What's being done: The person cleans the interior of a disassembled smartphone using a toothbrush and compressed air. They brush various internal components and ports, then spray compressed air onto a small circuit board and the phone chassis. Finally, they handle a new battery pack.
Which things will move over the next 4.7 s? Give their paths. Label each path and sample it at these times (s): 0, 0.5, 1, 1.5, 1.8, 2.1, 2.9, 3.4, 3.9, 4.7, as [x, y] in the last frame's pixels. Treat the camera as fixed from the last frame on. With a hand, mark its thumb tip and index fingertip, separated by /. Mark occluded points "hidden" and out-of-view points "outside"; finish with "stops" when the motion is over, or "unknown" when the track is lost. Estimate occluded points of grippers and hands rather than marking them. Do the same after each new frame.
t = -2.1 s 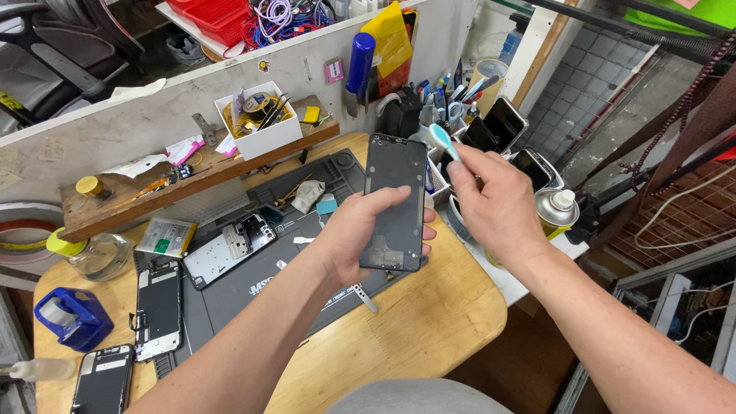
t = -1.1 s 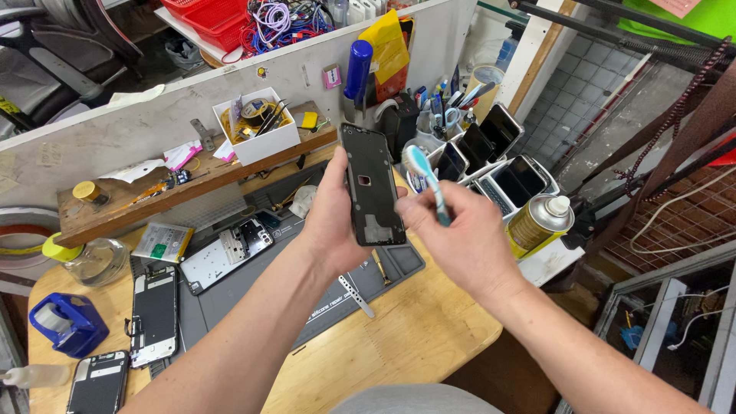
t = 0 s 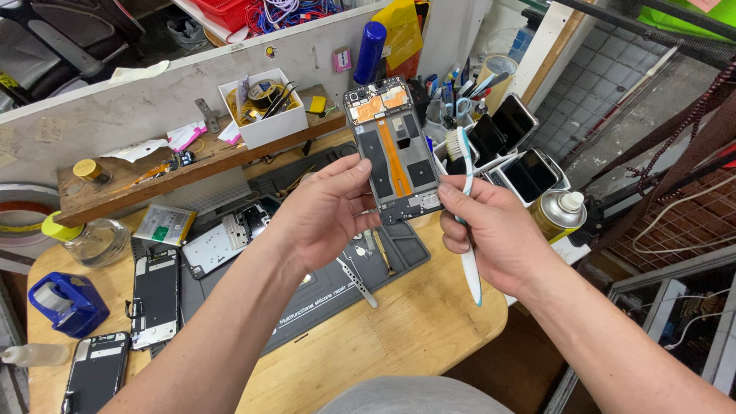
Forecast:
black phone chassis with orange flex cable: [392, 152] [368, 172] [358, 181] [337, 194] [332, 200] [339, 200] [335, 208] [332, 197] [372, 227] [281, 280]
white and teal toothbrush: [467, 216] [439, 229] [413, 220] [411, 200] [359, 212] [381, 188] [386, 148] [425, 153] [427, 233] [367, 275]
left hand: [368, 158]/[384, 157] [316, 145]/[399, 155] [308, 152]/[383, 164] [289, 165]/[360, 179] [287, 170]/[350, 183] [302, 172]/[356, 193] [306, 193]/[371, 204] [303, 191]/[358, 195] [392, 242]/[350, 223] [272, 290]/[291, 287]
right hand: [446, 187]/[433, 188] [413, 204]/[408, 217] [413, 217]/[401, 188] [405, 212]/[397, 189] [356, 222]/[342, 194] [372, 196]/[366, 169] [385, 159]/[375, 133] [407, 158]/[403, 165] [401, 210]/[395, 218] [340, 264]/[341, 268]

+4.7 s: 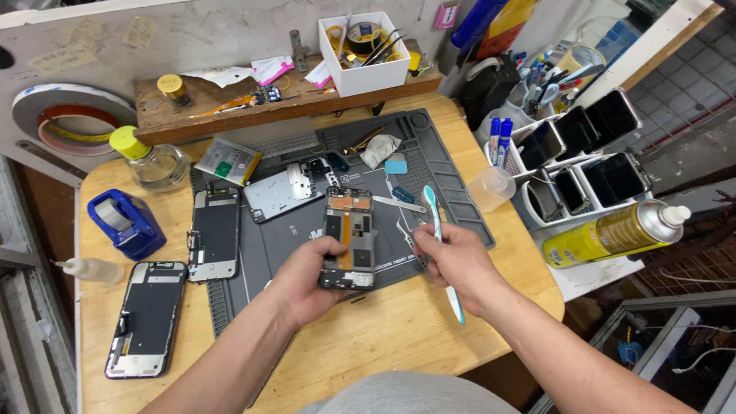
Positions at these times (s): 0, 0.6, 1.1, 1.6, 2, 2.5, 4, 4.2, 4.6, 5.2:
black phone chassis with orange flex cable: [348, 238] [380, 216] [391, 216] [383, 226] [394, 261] [367, 232] [371, 245] [376, 238] stops
white and teal toothbrush: [442, 251] [424, 220] [430, 216] [425, 218] [431, 234] [405, 241] [396, 224] [415, 182] [453, 175] [453, 175]
small circuit board with silver shields: [300, 181] [300, 181] [301, 172] [303, 163] [313, 159] [331, 222] [288, 246] [280, 215] [311, 186] [341, 181]
flat metal pry tool: [399, 204] [399, 204] [399, 204] [399, 204] [399, 204] [399, 204] [399, 204] [399, 204] [395, 199] [401, 175]
left hand: [340, 246]/[356, 246] [324, 211]/[312, 214] [308, 157]/[288, 158] [279, 148]/[282, 155] [290, 154]/[300, 156] [319, 219]/[341, 221] [264, 253]/[270, 252] [256, 217]/[268, 220] [291, 197]/[296, 196] [319, 187]/[324, 188]
right hand: [417, 234]/[412, 238] [398, 215]/[400, 214] [400, 216]/[401, 215] [404, 227]/[404, 221] [410, 242]/[403, 238] [384, 231]/[381, 231] [379, 221]/[385, 214] [406, 188]/[409, 173] [396, 205]/[393, 196] [405, 186]/[397, 154]

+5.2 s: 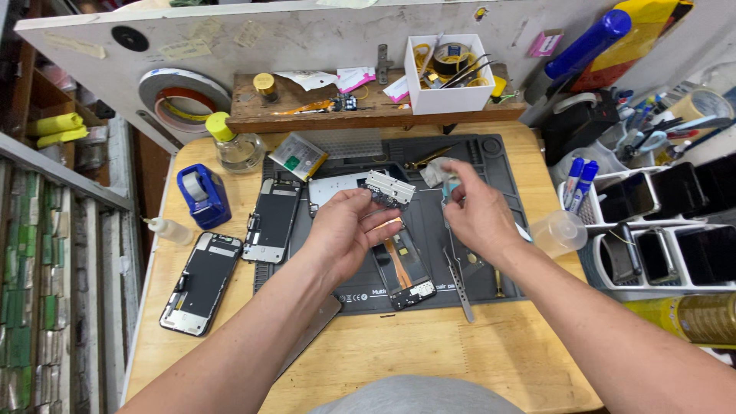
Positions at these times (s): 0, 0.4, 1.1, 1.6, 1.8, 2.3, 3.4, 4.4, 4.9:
small circuit board with silver shields: [388, 190] [443, 195] [652, 255] [725, 275] outside outside [689, 271] [678, 283] [697, 281]
flat metal pry tool: [446, 198] [523, 214] outside outside outside outside outside outside outside
left hand: [365, 192]/[370, 193] [417, 187]/[421, 188] [632, 245]/[627, 236] [706, 262]/[710, 261] [719, 277]/[724, 278] [732, 267]/[734, 270] [668, 256]/[679, 265] [663, 266]/[660, 272] [682, 265]/[680, 263]
right hand: [452, 206]/[449, 173] [505, 210]/[500, 188] outside outside outside outside outside outside outside

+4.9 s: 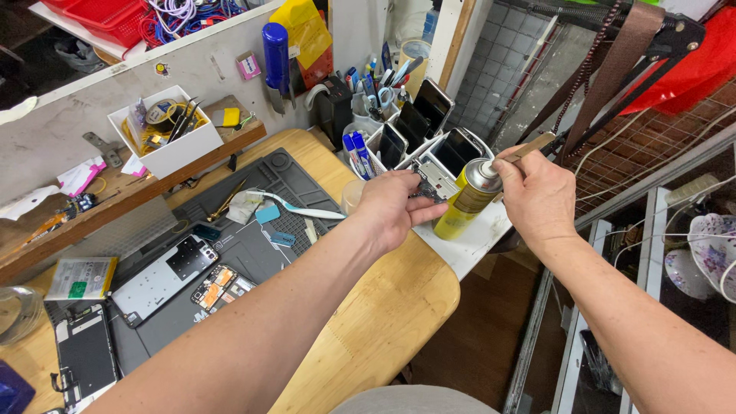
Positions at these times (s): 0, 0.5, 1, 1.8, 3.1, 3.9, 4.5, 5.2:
small circuit board with silver shields: [434, 181] [344, 173] [229, 196] [221, 194] [226, 190] [221, 196] stops
flat metal pry tool: [524, 151] [445, 135] [284, 163] [277, 164] [280, 160] [277, 164] [278, 172] [274, 170]
left hand: [417, 177]/[421, 175] [330, 177]/[329, 176] [215, 207]/[217, 203] [207, 206]/[207, 204] [210, 204]/[217, 201] stops
right hand: [497, 162]/[501, 158] [406, 145]/[412, 135] [262, 171]/[261, 170] [251, 169]/[253, 168] [257, 164]/[255, 166] [253, 169]/[253, 173] [256, 177]/[254, 187] [254, 172]/[253, 180]

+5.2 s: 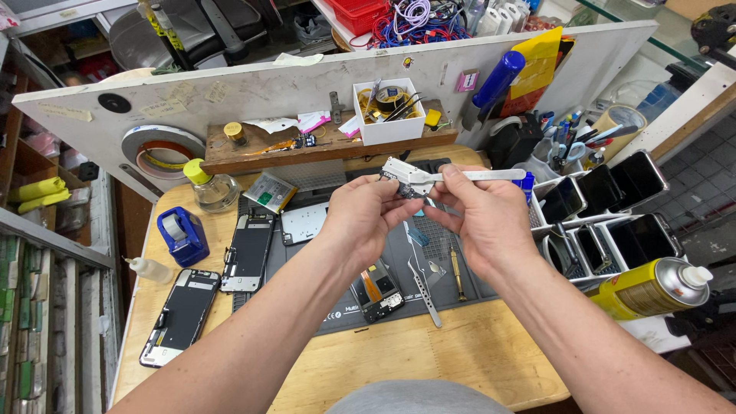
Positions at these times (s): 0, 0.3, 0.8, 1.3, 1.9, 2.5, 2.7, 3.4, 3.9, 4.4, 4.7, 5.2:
small circuit board with silver shields: [406, 178] [394, 176] [398, 178] [401, 181] [402, 191] [403, 192] [403, 189] [404, 195] [407, 195] [408, 193] [410, 194] [432, 204]
flat metal pry tool: [468, 176] [474, 181] [461, 185] [465, 184] [464, 187] [468, 187] [471, 184] [470, 185] [474, 184] [476, 185] [480, 184] [559, 198]
left hand: [394, 180]/[397, 181] [383, 184]/[392, 184] [389, 189]/[394, 188] [391, 197]/[383, 181] [393, 205]/[396, 201] [399, 206]/[390, 193] [404, 206]/[393, 185] [408, 204]/[402, 188] [410, 200]/[407, 191] [410, 197]/[410, 187] [411, 196]/[409, 187] [432, 204]/[437, 196]
right hand: [452, 170]/[444, 176] [453, 176]/[449, 176] [440, 180]/[435, 181] [441, 178]/[439, 179] [440, 184]/[435, 184] [444, 182]/[441, 183] [449, 179]/[445, 182] [450, 180]/[446, 183] [452, 181]/[447, 184] [457, 180]/[448, 185] [456, 182]/[448, 184] [536, 195]/[521, 187]

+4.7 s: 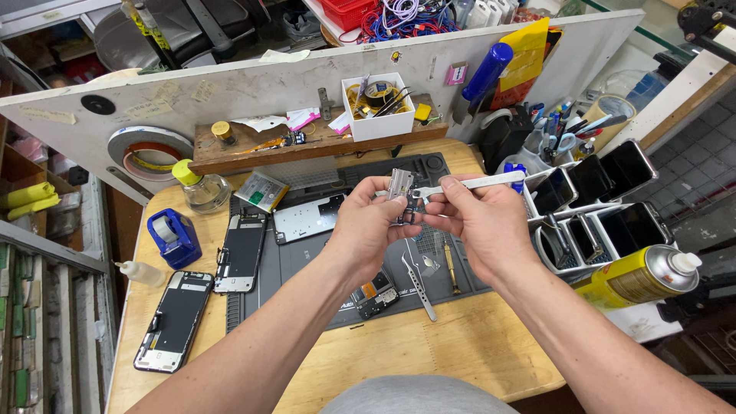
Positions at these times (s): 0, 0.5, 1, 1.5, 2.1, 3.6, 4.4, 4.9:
small circuit board with silver shields: [403, 194] [425, 204] [408, 225] [509, 240] [562, 249] [523, 227] [516, 226] [514, 228]
flat metal pry tool: [471, 183] [550, 195] [542, 255] outside outside [636, 220] [618, 219] [604, 224]
left hand: [404, 196]/[402, 187] [425, 204]/[430, 196] [409, 227]/[414, 226] [508, 243]/[512, 240] [560, 250]/[563, 248] [526, 228]/[533, 218] [518, 227]/[525, 218] [518, 230]/[520, 216]
right hand: [448, 181]/[440, 184] [527, 192]/[513, 185] [546, 235]/[519, 245] outside [715, 257]/[716, 251] [608, 215]/[599, 208] [587, 216]/[577, 209] [578, 219]/[570, 216]

